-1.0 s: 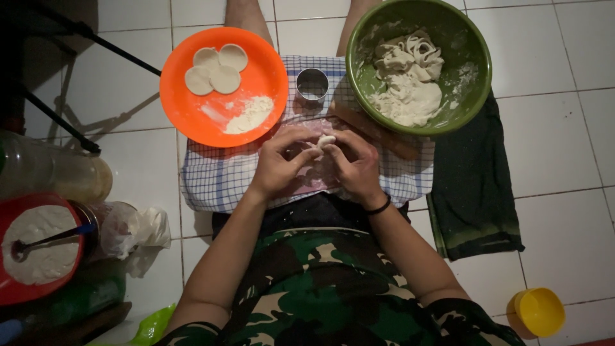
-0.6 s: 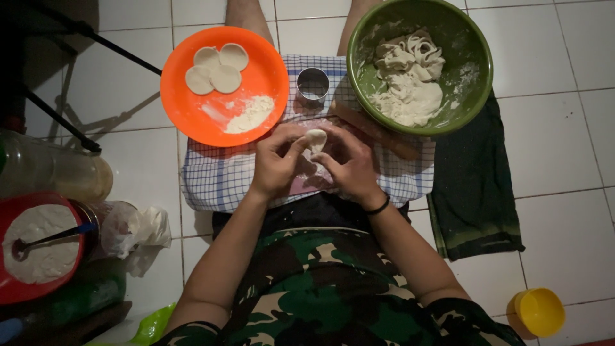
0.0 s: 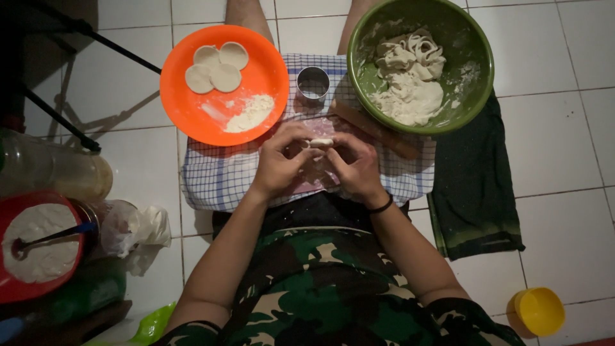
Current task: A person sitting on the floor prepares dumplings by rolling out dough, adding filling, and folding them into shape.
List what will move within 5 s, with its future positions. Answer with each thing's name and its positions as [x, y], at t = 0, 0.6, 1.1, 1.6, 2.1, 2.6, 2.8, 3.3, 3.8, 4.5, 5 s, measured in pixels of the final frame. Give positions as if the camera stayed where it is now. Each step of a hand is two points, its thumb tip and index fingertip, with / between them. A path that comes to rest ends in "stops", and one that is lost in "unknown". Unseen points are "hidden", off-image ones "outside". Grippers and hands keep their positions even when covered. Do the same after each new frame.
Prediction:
left hand: [321, 153]/[316, 137] [318, 150]/[314, 140] [318, 148]/[317, 132] [309, 138]/[307, 132] [325, 152]/[319, 134] [315, 144]/[311, 133] [312, 143]/[314, 143] [316, 145]/[314, 145] [316, 146]/[312, 137] [321, 149]/[317, 136] [316, 146]/[316, 141]
right hand: [323, 150]/[325, 140] [325, 145]/[327, 139] [324, 146]/[326, 141] [316, 150]/[324, 137] [323, 144]/[325, 135] [315, 154]/[325, 135] [319, 150]/[326, 135] [324, 144]/[326, 124] [324, 147]/[327, 123] [322, 148]/[327, 135] [320, 150]/[323, 140]

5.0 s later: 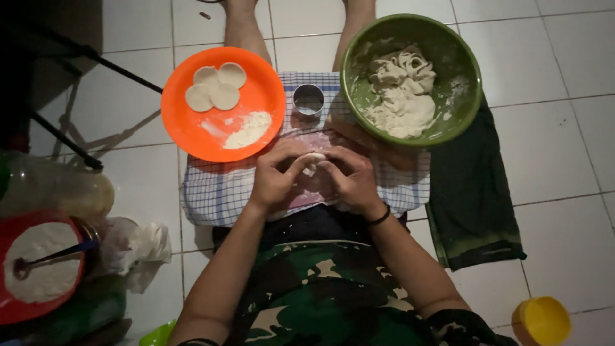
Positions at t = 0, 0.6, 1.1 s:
left hand: [313, 159]/[313, 154] [304, 151]/[299, 147] [316, 165]/[310, 151]
right hand: [316, 162]/[319, 153] [311, 169]/[317, 137] [322, 161]/[324, 151]

